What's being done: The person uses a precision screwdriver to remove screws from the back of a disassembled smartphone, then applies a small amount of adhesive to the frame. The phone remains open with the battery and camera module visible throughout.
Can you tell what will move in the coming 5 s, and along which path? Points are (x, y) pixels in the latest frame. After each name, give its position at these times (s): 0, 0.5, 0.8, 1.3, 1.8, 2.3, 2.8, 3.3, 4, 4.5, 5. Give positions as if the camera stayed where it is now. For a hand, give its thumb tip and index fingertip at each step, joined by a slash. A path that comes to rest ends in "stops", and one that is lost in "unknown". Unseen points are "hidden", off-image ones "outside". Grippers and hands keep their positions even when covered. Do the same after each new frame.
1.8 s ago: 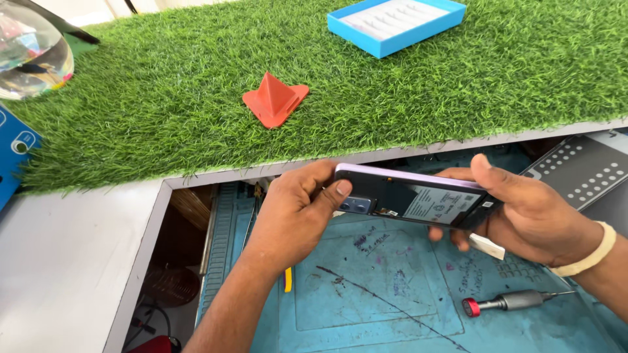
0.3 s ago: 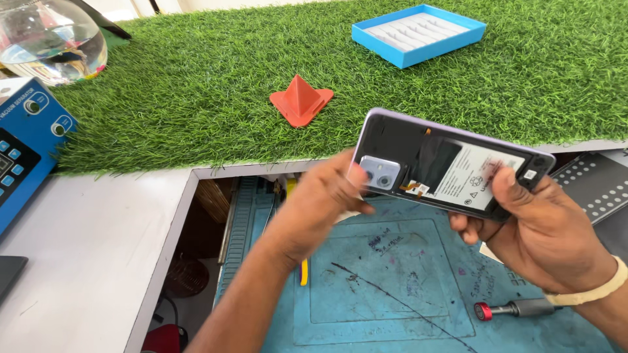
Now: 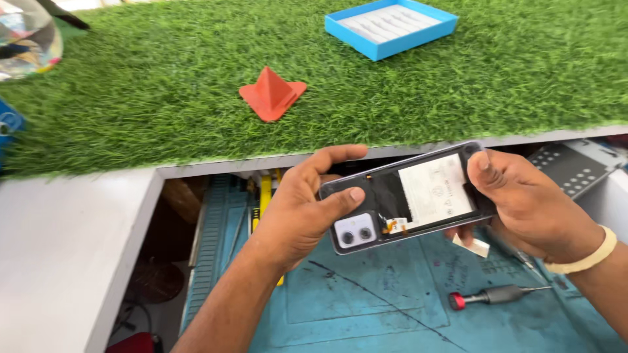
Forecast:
purple smartphone with open back: (404, 198) (387, 214) (396, 237) (424, 261) (424, 254) (424, 254) (427, 256) (414, 233) (486, 168) (520, 188) (477, 226)
gray precision screwdriver with red cap: (500, 294) (504, 292) (547, 245) (469, 253) (428, 271) (408, 278) (494, 254) (518, 211) (482, 243) stops
left hand: (365, 191)/(366, 152) (366, 212)/(361, 166) (372, 243)/(377, 197) (371, 294)/(416, 229) (371, 292)/(404, 260) (371, 291)/(400, 264) (371, 281)/(395, 260) (351, 216)/(376, 196) (352, 223)/(331, 190) (522, 335)/(460, 239) outside/(518, 309)
right hand: (476, 163)/(457, 187) (513, 301)/(500, 272) (564, 254)/(570, 225) (474, 255)/(506, 234) (435, 283)/(474, 266) (420, 288)/(430, 278) (486, 259)/(508, 249) (523, 228)/(512, 217) (512, 177)/(507, 175) (544, 203)/(534, 197) (508, 240)/(485, 208)

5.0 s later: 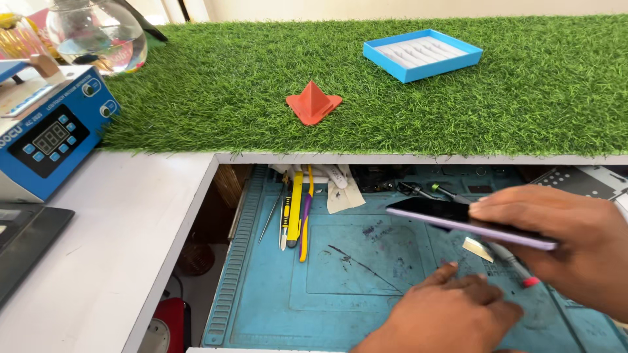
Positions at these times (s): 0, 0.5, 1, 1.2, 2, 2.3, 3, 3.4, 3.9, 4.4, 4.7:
purple smartphone with open back: (469, 222) (412, 224) (396, 229) (406, 210) (384, 199) (367, 189) (354, 215) (359, 215) (384, 198) (373, 209) (375, 207)
left hand: outside/(504, 303) (310, 256)/(319, 258) (306, 262)/(314, 256) (310, 263)/(315, 257) (296, 250)/(291, 227) (265, 196)/(307, 177) (303, 230)/(312, 204) (328, 228)/(325, 202) (326, 210)/(326, 182) (294, 232)/(303, 215) (296, 236)/(307, 219)
right hand: (495, 236)/(476, 205) (459, 239)/(413, 212) (444, 237)/(400, 214) (439, 231)/(407, 206) (410, 214)/(393, 193) (411, 176)/(379, 180) (386, 214)/(376, 197) (372, 234)/(369, 180) (362, 225)/(387, 150) (366, 234)/(393, 167) (371, 239)/(394, 169)

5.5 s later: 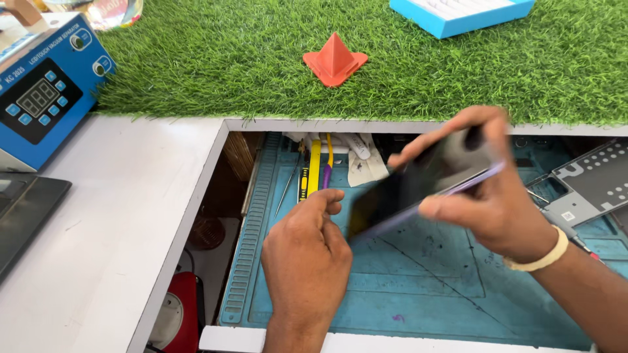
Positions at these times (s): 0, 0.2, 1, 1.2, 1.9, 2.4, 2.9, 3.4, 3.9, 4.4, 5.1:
purple smartphone with open back: (424, 183) (425, 187) (456, 179) (456, 188) (449, 144) (445, 149) (447, 152) (450, 157) (471, 139) (455, 157) (500, 126)
left hand: (322, 218)/(334, 193) (319, 218)/(329, 192) (376, 232)/(371, 228) (380, 240)/(376, 239) (390, 212)/(379, 193) (385, 212)/(381, 205) (372, 206)/(357, 186) (372, 207)/(365, 205) (411, 229)/(396, 235) (388, 214)/(375, 208) (419, 254)/(410, 240)
right hand: (419, 211)/(449, 132) (425, 216)/(448, 133) (456, 215)/(475, 119) (455, 225)/(470, 131) (490, 118)/(494, 114) (487, 120)/(489, 117) (493, 119)/(494, 116) (490, 125)/(496, 118) (516, 109)/(526, 106) (487, 126)/(501, 117) (543, 95)/(563, 91)

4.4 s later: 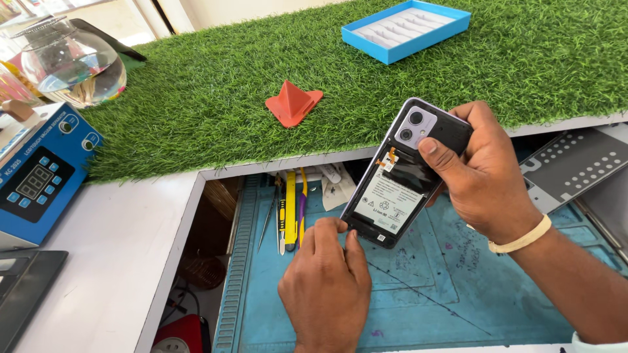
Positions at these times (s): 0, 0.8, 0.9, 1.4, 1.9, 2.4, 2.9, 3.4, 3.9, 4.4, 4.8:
purple smartphone with open back: (404, 173) (440, 138) (442, 136) (459, 123) (459, 118) (453, 123) (400, 195) (388, 228) (382, 224) (376, 227) (382, 206)
left hand: (351, 235)/(340, 231) (392, 267)/(383, 254) (409, 278)/(357, 215) (512, 294)/(458, 214) (472, 258)/(406, 188) (517, 259)/(465, 196) (379, 230)/(359, 200) (365, 248)/(358, 226) (366, 251)/(359, 239) (369, 258)/(351, 235) (338, 230)/(322, 207)
right hand: (424, 142)/(438, 131) (469, 107)/(489, 99) (473, 107)/(492, 100) (496, 89)/(516, 84) (498, 89)/(516, 85) (491, 92)/(505, 87) (416, 151)/(418, 146) (404, 166)/(391, 168) (389, 186)/(378, 150) (386, 186)/(381, 167) (433, 184)/(431, 160)

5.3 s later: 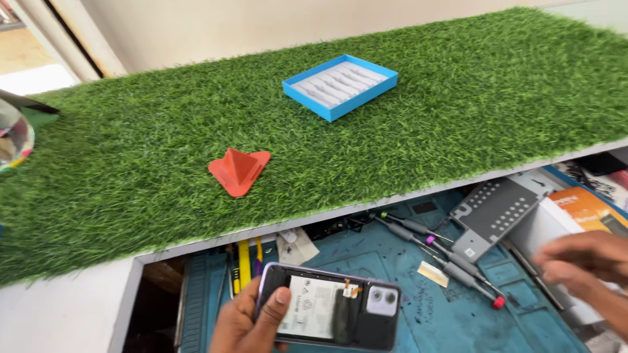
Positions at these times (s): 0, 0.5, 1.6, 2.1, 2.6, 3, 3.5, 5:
purple smartphone with open back: (329, 308) (332, 312) (358, 299) (351, 278) (342, 283) stops
thin metal pry blade: (433, 274) (433, 274) (433, 274) (433, 274) (433, 274) (432, 268) (429, 266) (424, 263)
left hand: (291, 284)/(294, 278) (336, 256)/(328, 268) (305, 261)/(315, 274) (342, 293)/(344, 274) (334, 298)/(341, 273) (328, 296)/(339, 273) (326, 296)/(338, 273) (331, 300)/(345, 276)
right hand: (527, 262)/(521, 250) (407, 255)/(392, 232) (399, 290)/(388, 275) (381, 285)/(369, 272) (453, 274)/(442, 253) (438, 280)/(436, 262) (446, 283)/(451, 278) (430, 274)/(446, 267)

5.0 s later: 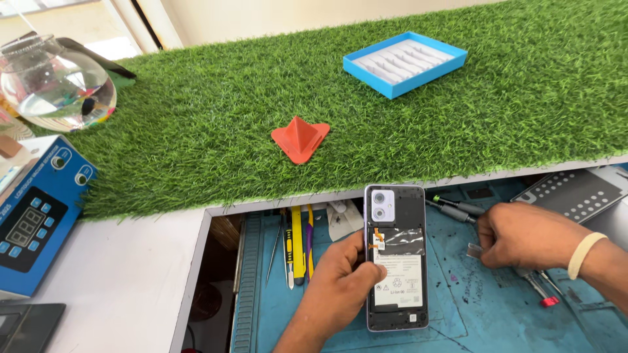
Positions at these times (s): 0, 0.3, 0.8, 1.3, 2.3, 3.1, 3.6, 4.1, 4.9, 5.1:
purple smartphone with open back: (396, 258) (395, 258) (414, 244) (417, 286) (399, 251) (393, 276) stops
thin metal pry blade: (475, 251) (476, 254) (499, 206) (413, 197) (480, 231) (471, 310) (466, 332) (467, 333) (461, 323) (454, 316)
left hand: (381, 270)/(397, 249) (381, 269)/(398, 252) (376, 261)/(388, 240) (388, 293)/(429, 292) (351, 205)/(354, 207) (355, 209)/(353, 228) (353, 212)/(350, 233) (351, 212)/(352, 232) (352, 210)/(350, 230) (352, 211)/(349, 227)
right hand: (483, 261)/(502, 256) (483, 267)/(501, 260) (491, 213)/(491, 216) (409, 200)/(411, 203) (473, 233)/(466, 236) (474, 321)/(472, 305) (472, 338)/(478, 340) (474, 341)/(481, 336) (468, 323)/(479, 337) (462, 328)/(468, 333)

